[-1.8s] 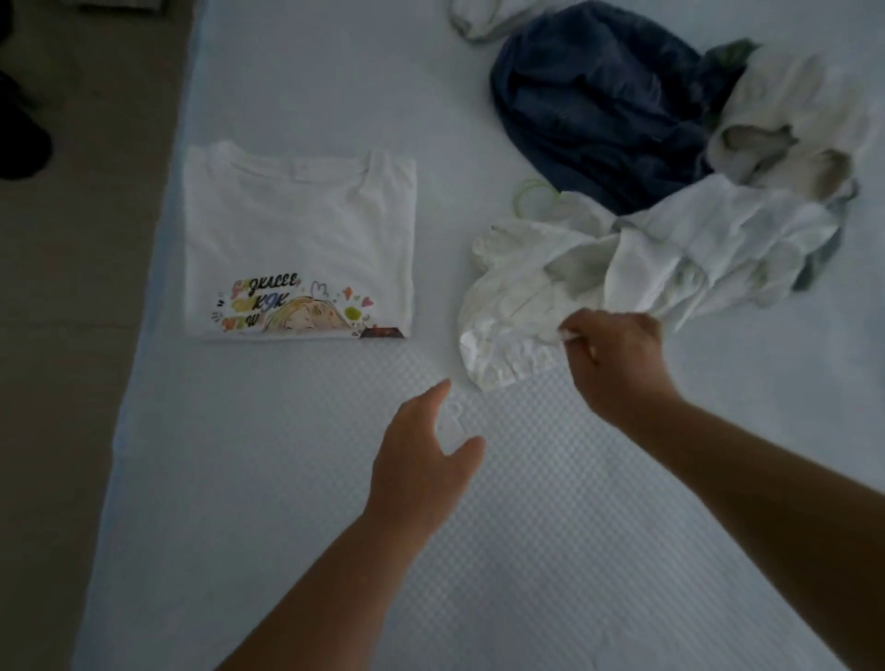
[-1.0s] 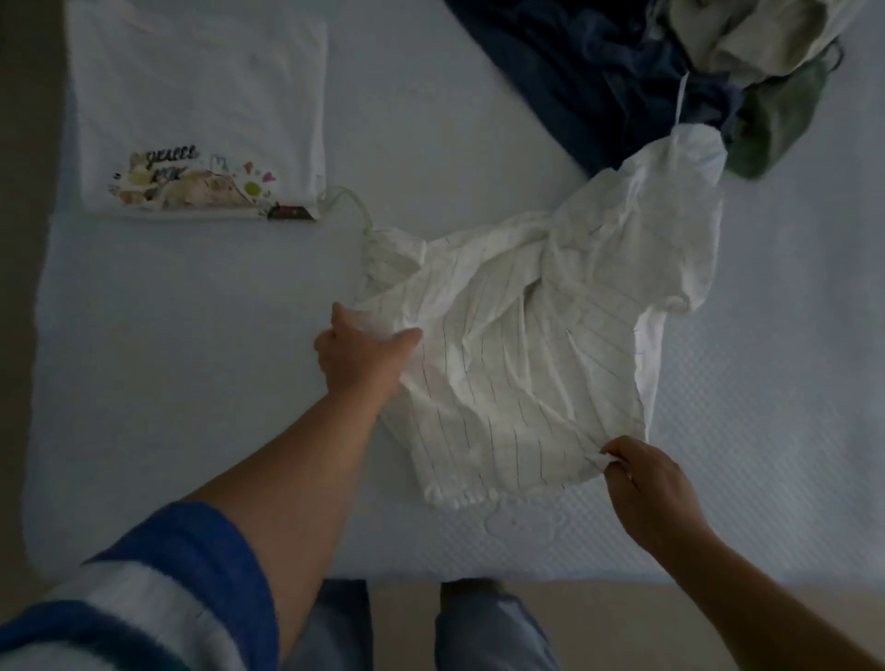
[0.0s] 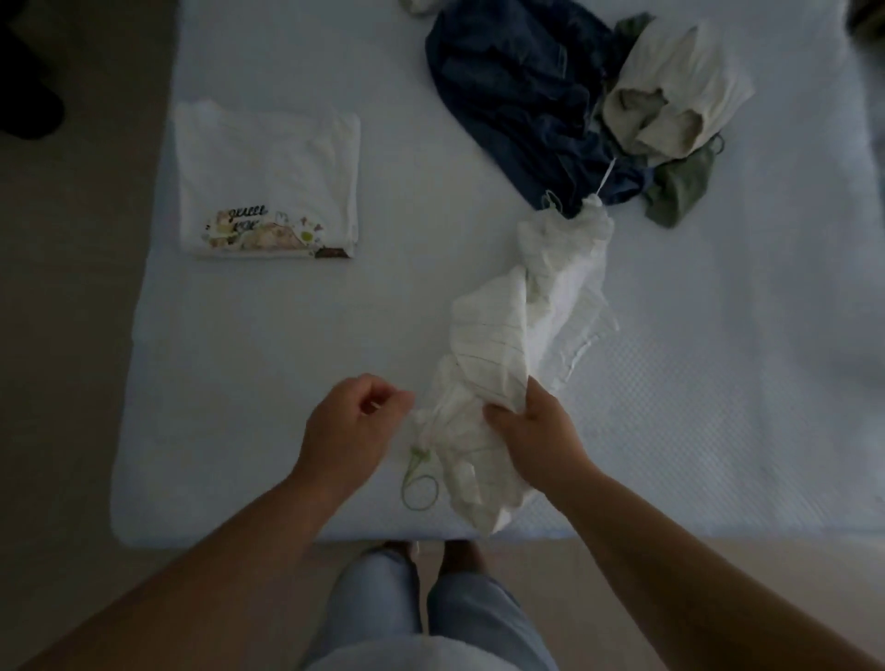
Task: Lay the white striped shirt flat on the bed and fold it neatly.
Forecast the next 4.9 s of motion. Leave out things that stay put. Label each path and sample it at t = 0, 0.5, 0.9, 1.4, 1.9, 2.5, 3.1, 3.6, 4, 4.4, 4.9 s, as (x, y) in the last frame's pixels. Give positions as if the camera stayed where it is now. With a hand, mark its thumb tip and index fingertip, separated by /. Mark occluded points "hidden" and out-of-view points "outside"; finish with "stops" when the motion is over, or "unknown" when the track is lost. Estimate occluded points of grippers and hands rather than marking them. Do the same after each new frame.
white striped shirt: (512, 353) (480, 360) (306, 419) (206, 367) (372, 452) (652, 623) outside outside outside outside outside
left hand: (412, 389)/(400, 404) (453, 346)/(453, 340) (308, 366)/(302, 359) (100, 276)/outside (382, 295)/(345, 296) (654, 427)/(683, 399) outside outside unknown
right hand: (484, 397)/(481, 373) (411, 524)/(416, 477) (399, 362)/(420, 238) (339, 288)/(357, 281) (467, 353)/(465, 339) (761, 532)/(749, 518) outside outside unknown

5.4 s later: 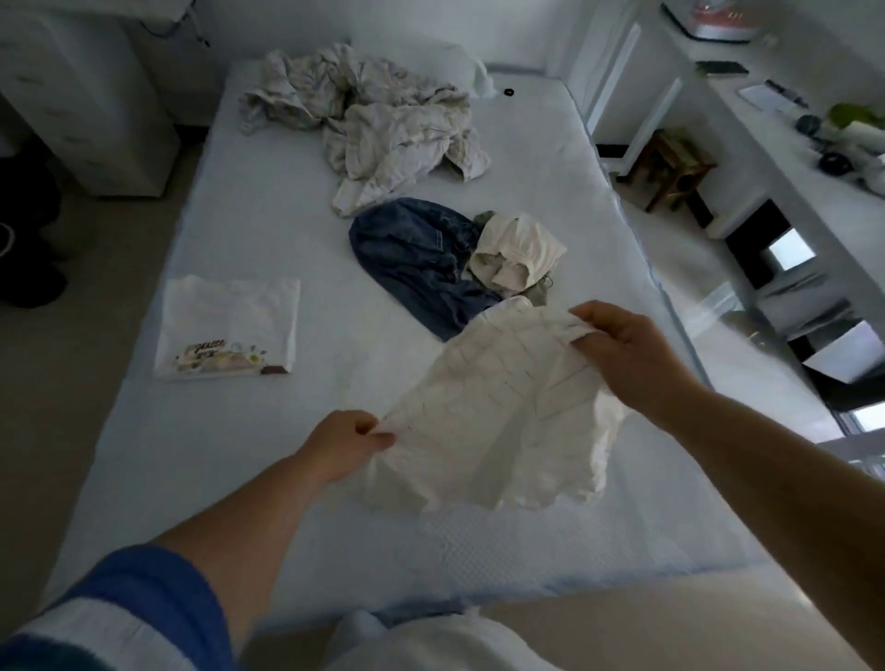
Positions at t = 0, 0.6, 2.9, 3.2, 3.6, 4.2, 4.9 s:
white striped shirt: (498, 415) (514, 443) (516, 487) (507, 454) (500, 448) (477, 435) (461, 421)
left hand: (393, 434)/(376, 446) (416, 358)/(386, 377) (387, 359)/(376, 370) (407, 351)/(401, 364) (406, 343)/(397, 348) (395, 362)/(383, 343) (344, 396)/(347, 401)
right hand: (561, 328)/(552, 332) (662, 404)/(654, 402) (664, 397)/(662, 395) (604, 350)/(603, 356) (563, 338)/(564, 343) (498, 370)/(498, 348) (384, 399)/(386, 376)

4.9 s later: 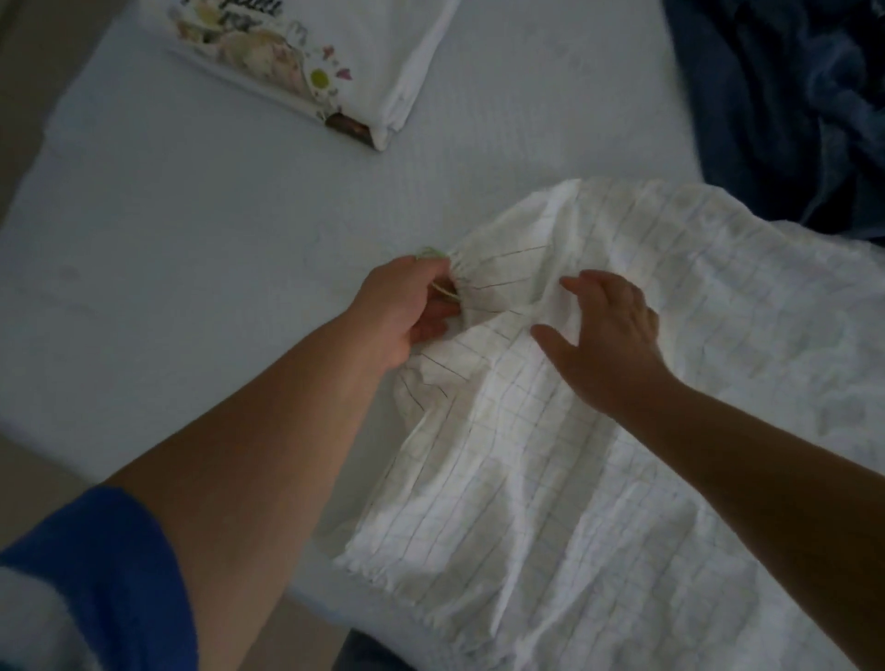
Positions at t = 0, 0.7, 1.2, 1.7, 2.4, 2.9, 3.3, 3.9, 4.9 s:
white striped shirt: (664, 463) (623, 425) (578, 413) (588, 422) (588, 518) (594, 492) (562, 509) (622, 568) (628, 624)
left hand: (456, 269)/(457, 281) (400, 175)/(367, 178) (361, 297)/(335, 294) (328, 469)/(318, 498) (285, 495)/(281, 523) (284, 487)/(279, 495) (287, 538)/(277, 549) outside outside
right hand: (532, 322)/(563, 271) (496, 306)/(518, 241) (406, 293)/(426, 248) (442, 598)/(453, 543) (439, 655)/(430, 658) (475, 628)/(465, 650) outside outside outside

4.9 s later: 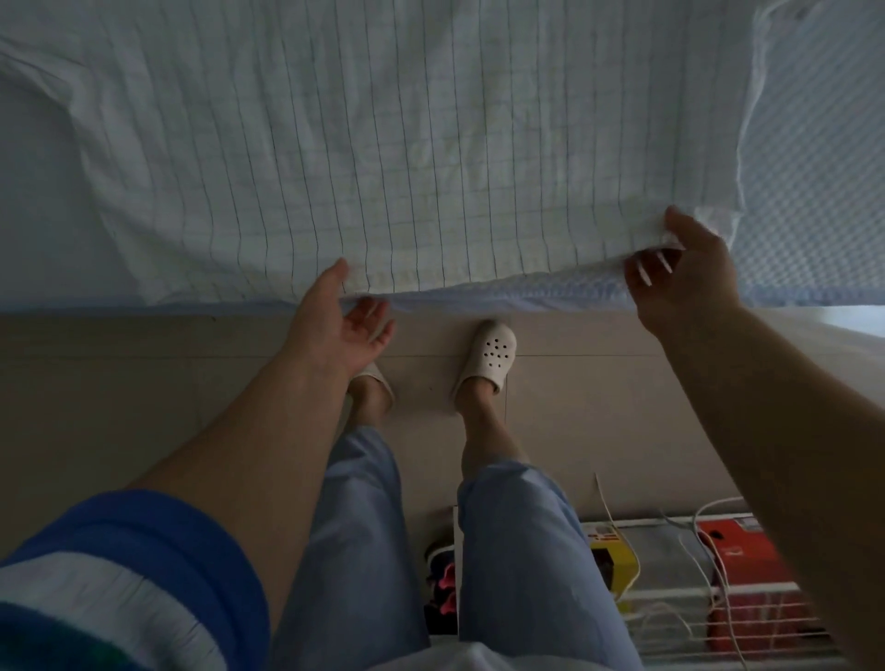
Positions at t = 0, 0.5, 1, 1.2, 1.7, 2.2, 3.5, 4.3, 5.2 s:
white striped shirt: (415, 83) (416, 66) (466, 58) (501, 7) outside outside outside outside (375, 5)
left hand: (355, 263)/(366, 283) (411, 259)/(429, 268) (402, 294)/(400, 308) (462, 299)/(466, 314) (586, 135)/(595, 81) (614, 75)/outside outside outside outside
right hand: (653, 213)/(656, 216) (736, 208)/(744, 205) (730, 287)/(699, 308) (760, 277)/(768, 283) (786, 144)/(778, 153) (838, 51)/(847, 54) outside outside outside

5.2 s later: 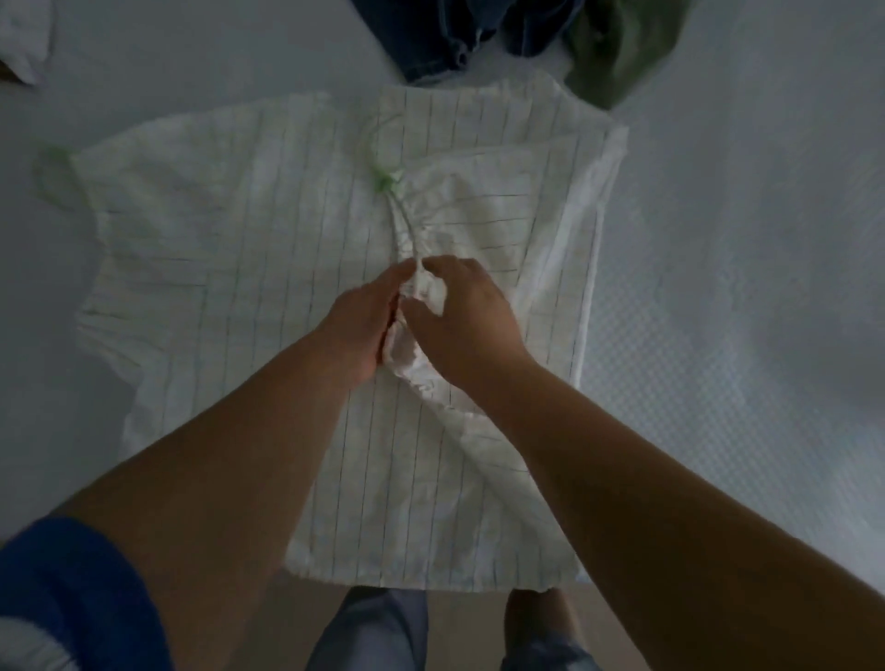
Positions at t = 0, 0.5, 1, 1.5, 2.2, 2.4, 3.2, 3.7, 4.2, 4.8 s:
white striped shirt: (373, 332) (371, 312) (370, 355) (380, 378) (368, 354) (367, 341) (370, 314) (391, 307) (387, 296) (384, 312)
left hand: (414, 261)/(433, 282) (421, 362)/(412, 343) (439, 439)/(423, 429) (427, 522)/(423, 521) (427, 378)/(419, 316) (441, 337)/(446, 274) (467, 253)/(462, 198) (468, 100)/(411, 77) (451, 89)/(442, 77) (431, 104)/(405, 91)
right hand: (402, 292)/(425, 249) (507, 513)/(518, 509) (504, 559)/(532, 523) (511, 606)/(514, 599) (482, 392)/(522, 333) (489, 296)/(553, 245) (531, 157)/(572, 109) (541, 111)/(545, 95) (538, 105)/(548, 95) (536, 106)/(542, 75)

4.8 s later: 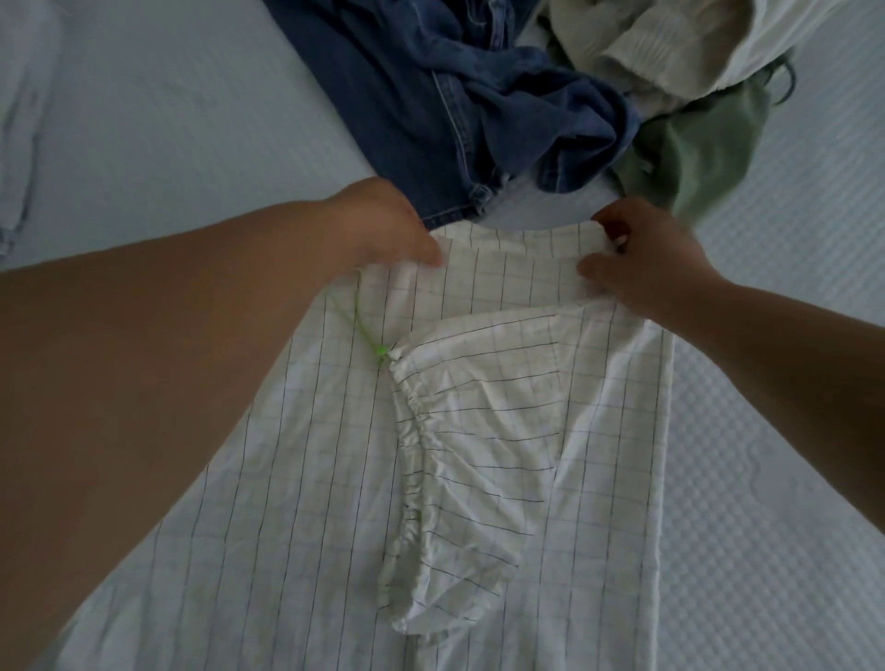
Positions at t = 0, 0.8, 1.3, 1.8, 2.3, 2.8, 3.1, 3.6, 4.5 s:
white striped shirt: (394, 512) (393, 503) (403, 503) (390, 495) (390, 500) (389, 496) (385, 481) (400, 494) (289, 542)
left hand: (451, 259)/(420, 236) (422, 236)/(426, 229) (480, 309)/(458, 226) (474, 215)/(445, 214) (466, 234)/(441, 210) (450, 243)/(428, 225) (440, 209)/(447, 177) (385, 290)/(376, 255) (80, 568)/(27, 632)
right hand: (579, 253)/(584, 217) (608, 243)/(598, 234) (542, 291)/(558, 225) (603, 254)/(599, 243) (589, 239)/(598, 242) (574, 252)/(581, 250) (591, 235)/(585, 204) (498, 322)/(496, 273) (85, 352)/(86, 283)

